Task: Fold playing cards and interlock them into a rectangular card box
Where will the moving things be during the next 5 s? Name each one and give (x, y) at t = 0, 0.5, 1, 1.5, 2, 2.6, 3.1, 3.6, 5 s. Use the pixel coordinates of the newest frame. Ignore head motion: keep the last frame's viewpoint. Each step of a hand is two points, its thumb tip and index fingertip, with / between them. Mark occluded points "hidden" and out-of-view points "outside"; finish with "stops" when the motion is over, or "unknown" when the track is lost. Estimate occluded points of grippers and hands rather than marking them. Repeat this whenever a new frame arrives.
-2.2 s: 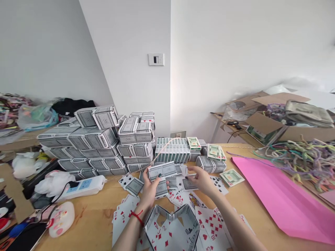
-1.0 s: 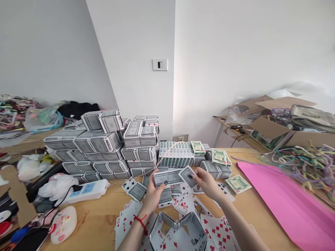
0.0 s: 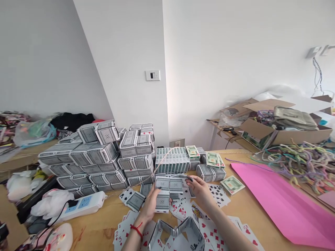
L-shaped interlocked card assembly: (170, 194) (172, 200) (176, 201) (176, 204) (176, 209) (175, 211) (173, 202) (172, 199) (170, 200)
folded black-suit playing card: (185, 178) (185, 182) (188, 181) (186, 187) (186, 191) (185, 194) (185, 188) (185, 189) (185, 192)
right hand: (193, 179)/(190, 178) (191, 184)/(191, 178) (193, 181)/(190, 186) (191, 184)/(193, 191) (190, 187)/(197, 193) (190, 189)/(195, 196) (189, 185)/(189, 191) (189, 187)/(189, 192) (190, 191)/(193, 200)

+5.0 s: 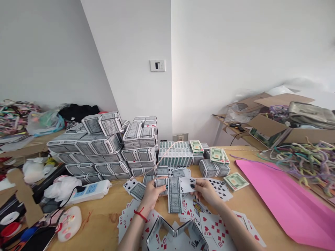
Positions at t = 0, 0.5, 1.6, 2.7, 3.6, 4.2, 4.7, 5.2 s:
right hand: (192, 185)/(194, 193) (189, 185)/(191, 193) (185, 187)/(188, 196) (184, 186)/(191, 199) (184, 187)/(187, 196) (184, 186)/(182, 190) (184, 185)/(180, 186) (183, 186)/(181, 190)

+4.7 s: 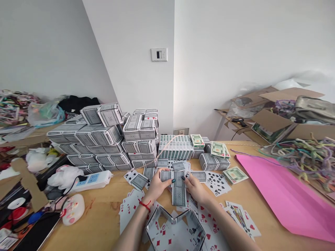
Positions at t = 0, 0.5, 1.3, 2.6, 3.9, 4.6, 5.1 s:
L-shaped interlocked card assembly: (176, 185) (176, 185) (176, 182) (176, 184) (176, 182) (172, 175) (174, 170)
left hand: (172, 180)/(169, 172) (171, 180)/(168, 173) (170, 177)/(165, 170) (170, 180)/(166, 171) (169, 176)/(164, 169) (167, 173)/(160, 168) (162, 171)/(162, 164)
right hand: (184, 177)/(179, 178) (183, 178)/(181, 181) (184, 177)/(185, 184) (180, 178)/(185, 186) (183, 176)/(181, 183) (179, 184)/(180, 188) (186, 175)/(188, 180)

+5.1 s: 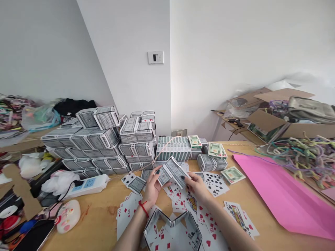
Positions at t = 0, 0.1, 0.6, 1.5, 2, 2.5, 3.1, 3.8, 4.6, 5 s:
L-shaped interlocked card assembly: (172, 172) (174, 174) (170, 183) (167, 178) (162, 175) (163, 176) (164, 178) (166, 177) (168, 180) (168, 181)
folded black-suit playing card: (198, 176) (198, 176) (198, 176) (196, 179) (195, 174) (188, 174) (186, 174) (188, 174) (186, 179) (186, 180)
left hand: (159, 173)/(160, 167) (157, 172)/(163, 168) (171, 182)/(170, 174) (168, 178)/(164, 170) (162, 176)/(162, 175) unknown
right hand: (184, 177)/(186, 182) (187, 174)/(187, 177) (182, 177)/(180, 181) (202, 184)/(196, 176) (194, 176)/(196, 180) (190, 176)/(189, 166) (191, 171)/(187, 170) (191, 172)/(196, 179) (185, 179)/(186, 185) (184, 178)/(186, 185)

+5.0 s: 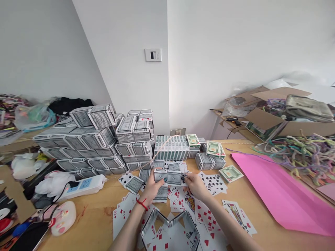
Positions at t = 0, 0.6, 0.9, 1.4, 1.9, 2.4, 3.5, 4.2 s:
L-shaped interlocked card assembly: (166, 181) (163, 176) (171, 175) (167, 178) stops
folded black-suit playing card: (184, 179) (177, 174) (191, 178) (185, 179) stops
left hand: (164, 179)/(162, 171) (164, 179)/(167, 176) (168, 180)/(166, 163) (169, 181)/(168, 171) stops
right hand: (183, 177)/(184, 184) (193, 168)/(184, 175) (188, 174)/(185, 169) (183, 175)/(183, 172) (183, 178)/(188, 182) (187, 176)/(188, 178) (187, 176)/(188, 180) (183, 179)/(185, 183)

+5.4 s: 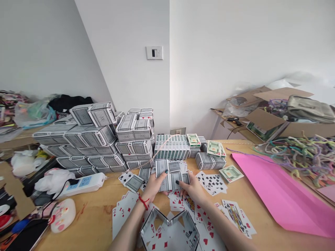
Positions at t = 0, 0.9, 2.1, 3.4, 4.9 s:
left hand: (167, 173)/(168, 171) (166, 173)/(167, 171) (166, 174)/(167, 174) (170, 177)/(168, 176) (171, 180)/(171, 175)
right hand: (179, 182)/(181, 179) (179, 180)/(183, 173) (179, 182)/(179, 174) (183, 175)/(184, 180) (181, 177)/(178, 177)

